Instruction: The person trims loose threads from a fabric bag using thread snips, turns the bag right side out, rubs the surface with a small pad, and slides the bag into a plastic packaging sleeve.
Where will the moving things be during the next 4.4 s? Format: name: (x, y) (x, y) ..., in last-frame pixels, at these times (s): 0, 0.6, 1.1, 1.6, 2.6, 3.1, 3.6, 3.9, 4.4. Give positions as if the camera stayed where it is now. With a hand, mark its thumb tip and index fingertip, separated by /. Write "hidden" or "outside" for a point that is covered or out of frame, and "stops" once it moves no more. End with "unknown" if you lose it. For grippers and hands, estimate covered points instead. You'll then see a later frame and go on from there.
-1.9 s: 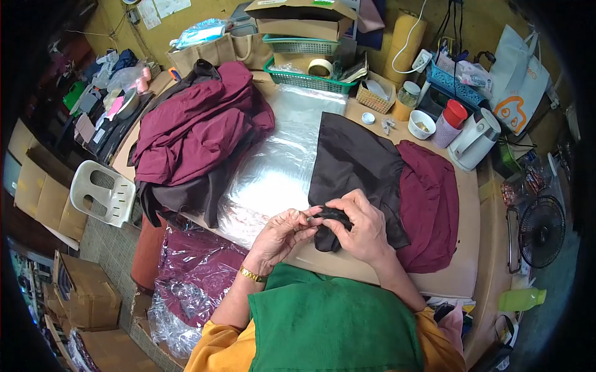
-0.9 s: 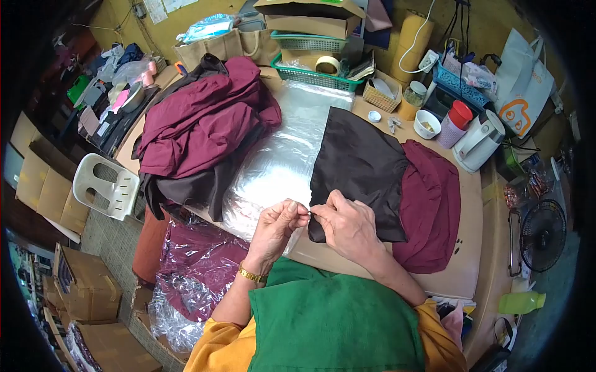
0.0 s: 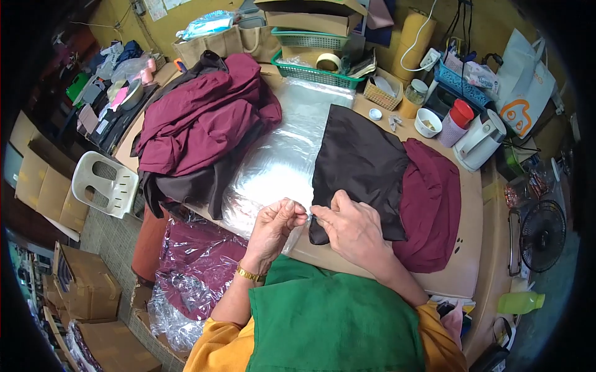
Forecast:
maroon fabric bag with dark lining: (389, 184) (390, 186) (389, 187) (368, 176) (353, 196) stops
black thread snips: (316, 216) hidden hidden hidden (420, 202) (344, 205) (344, 218) stops
left hand: (288, 203)/(300, 211) (312, 220)/(303, 218) (242, 219)/(225, 194) (279, 229)/(275, 235) (320, 267)/(327, 263) (339, 270)/(336, 250) (341, 271)/(329, 256) stops
right hand: (325, 223)/(320, 211) (313, 188)/(330, 180) (356, 163)/(349, 173) (435, 133)/(428, 131) (404, 203)/(409, 192) (340, 216)/(339, 201) (345, 226)/(348, 214) stops

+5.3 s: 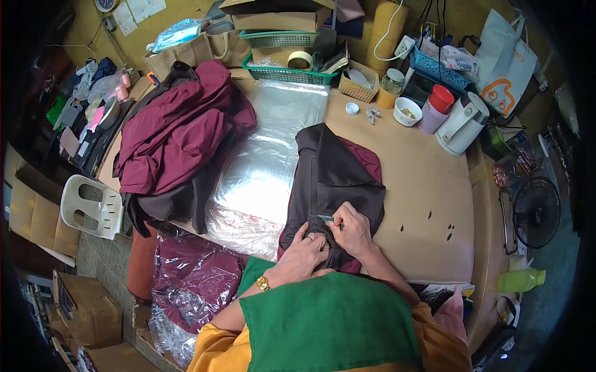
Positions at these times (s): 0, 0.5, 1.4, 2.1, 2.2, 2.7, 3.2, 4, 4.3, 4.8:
maroon fabric bag with dark lining: (333, 193) (333, 202) (309, 203) (318, 202) (315, 201) (324, 203) stops
black thread snips: (327, 219) (398, 181) (399, 173) (399, 173) (399, 173) (398, 166) (403, 171) hidden hidden (368, 173)
left hand: (333, 274)/(318, 259) (286, 211)/(293, 204) (357, 285)/(364, 276) (365, 287)/(372, 273) (373, 253)/(363, 261) (341, 187)/(341, 179) (334, 174)/(334, 179) (334, 188)/(333, 183) (328, 165)/(327, 166) (336, 186)/(339, 180)
right hand: (330, 224)/(340, 221) (398, 186)/(401, 181) (343, 239)/(350, 197) (393, 207)/(401, 186) (394, 208)/(402, 186) (395, 164)/(407, 156) (402, 173)/(408, 170) (359, 165)/(352, 167) (366, 163)/(355, 168) (356, 174)/(356, 179)

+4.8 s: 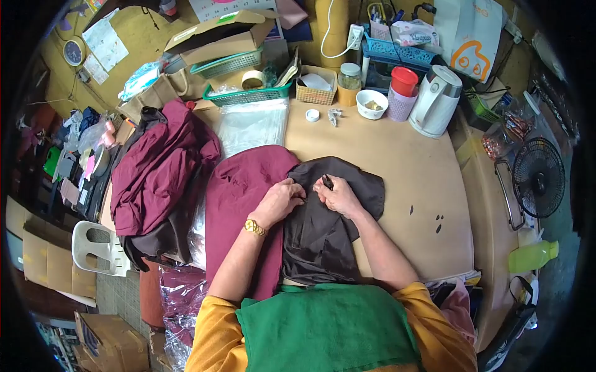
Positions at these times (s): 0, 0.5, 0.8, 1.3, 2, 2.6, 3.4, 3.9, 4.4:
maroon fabric bag with dark lining: (285, 219) (288, 218) (285, 222) (285, 229) (289, 223) (300, 217) (241, 219) (249, 210) (285, 222)
black thread snips: (327, 182) (327, 183) (306, 196) (324, 186) (381, 159) (380, 163) (377, 175) stops
left hand: (299, 201)/(301, 194) (294, 184)/(292, 186) (248, 182)/(256, 187) (302, 208)/(301, 196) (183, 192)/(172, 185) (274, 241)/(270, 242) (239, 181)/(248, 173) (179, 175)/(195, 165) (241, 199)/(238, 204)
right hand: (316, 185)/(318, 190) (315, 186)/(317, 190) (304, 206)/(311, 203) (313, 190)/(319, 196) (370, 161)/(382, 150) (391, 159)/(374, 147) (267, 229)/(256, 215) (310, 182)/(310, 171) (307, 229)/(303, 210)

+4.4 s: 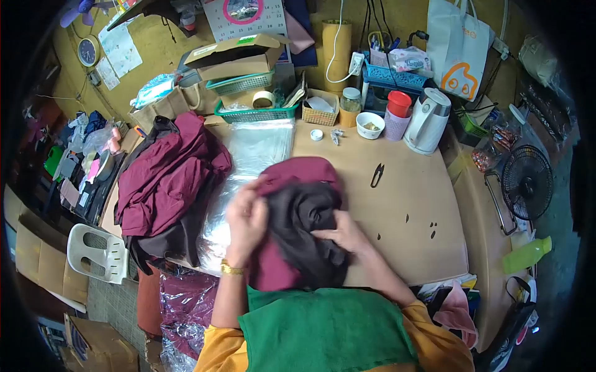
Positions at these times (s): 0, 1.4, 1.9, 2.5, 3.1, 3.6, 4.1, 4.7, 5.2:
maroon fabric bag with dark lining: (298, 221) (301, 220) (344, 213) (331, 208) (324, 189) (322, 210) (304, 189) stops
left hand: (260, 199)/(257, 203) (291, 206)/(287, 217) (305, 234)/(264, 203) (231, 219)/(232, 217) (226, 212)/(264, 198) (321, 269)/(323, 255) (273, 228)/(258, 212) (277, 224)/(269, 213) (287, 231)/(278, 222)
right hand: (316, 230)/(312, 215) (302, 270)/(288, 257) (337, 185)/(339, 164) (356, 190)/(361, 174) (331, 198)/(332, 180) (367, 290)/(353, 279) (319, 223)/(330, 216) (315, 242)/(327, 233) (323, 241)/(326, 225)

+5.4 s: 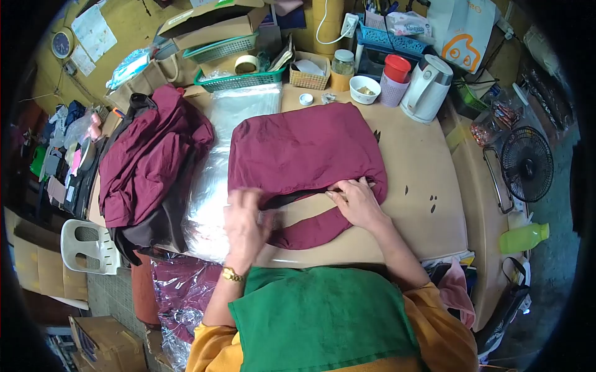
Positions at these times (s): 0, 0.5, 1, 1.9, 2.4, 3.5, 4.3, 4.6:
maroon fabric bag with dark lining: (305, 158) (308, 158) (306, 162) (289, 154) (276, 155) (268, 156) stops
left hand: (269, 213)/(261, 192) (275, 222)/(267, 224) (279, 229)/(270, 231) (297, 232)/(288, 211) (318, 194)/(312, 202) (311, 192)/(304, 189) (304, 165)/(296, 176) (310, 170)/(301, 175)
right hand: (332, 193)/(334, 190) (280, 226)/(287, 221) (286, 228)/(297, 229) (370, 181)/(375, 183) (335, 193)/(334, 201) (323, 184)/(315, 181) (302, 209)/(305, 216) (316, 193)/(310, 199)

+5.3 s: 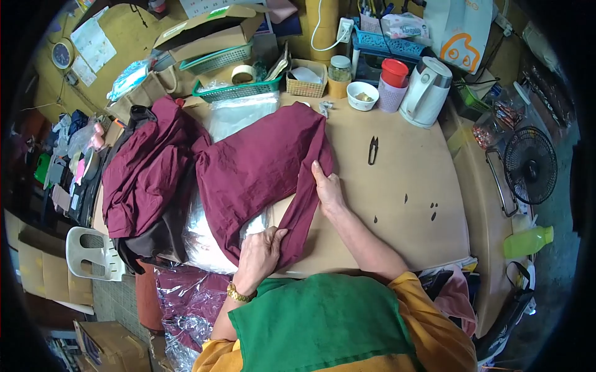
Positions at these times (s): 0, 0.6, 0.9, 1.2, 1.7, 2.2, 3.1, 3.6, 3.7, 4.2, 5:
maroon fabric bag with dark lining: (261, 169) (261, 165) (259, 169) (258, 172) (261, 170) (269, 164) (283, 189) (293, 195) (294, 187) (294, 77) (292, 209)
left hand: (285, 230)/(275, 238) (294, 216)/(283, 221) (292, 227)/(281, 221) (297, 241)/(279, 234) (290, 236)/(278, 234) (285, 247)/(302, 245) (217, 177)/(211, 169) (205, 166)/(206, 171) (200, 161)/(204, 167) (149, 147)/(154, 146) (233, 236)/(231, 227)
right hand: (313, 165)/(307, 168) (301, 195)/(300, 184) (321, 207)/(328, 202) (290, 186)/(310, 186) (301, 191)/(314, 184) (315, 193)/(322, 188) (314, 142)/(315, 139) (348, 136)/(351, 139) (362, 125)/(363, 129) (457, 100)/(451, 100) (313, 184)/(320, 180)

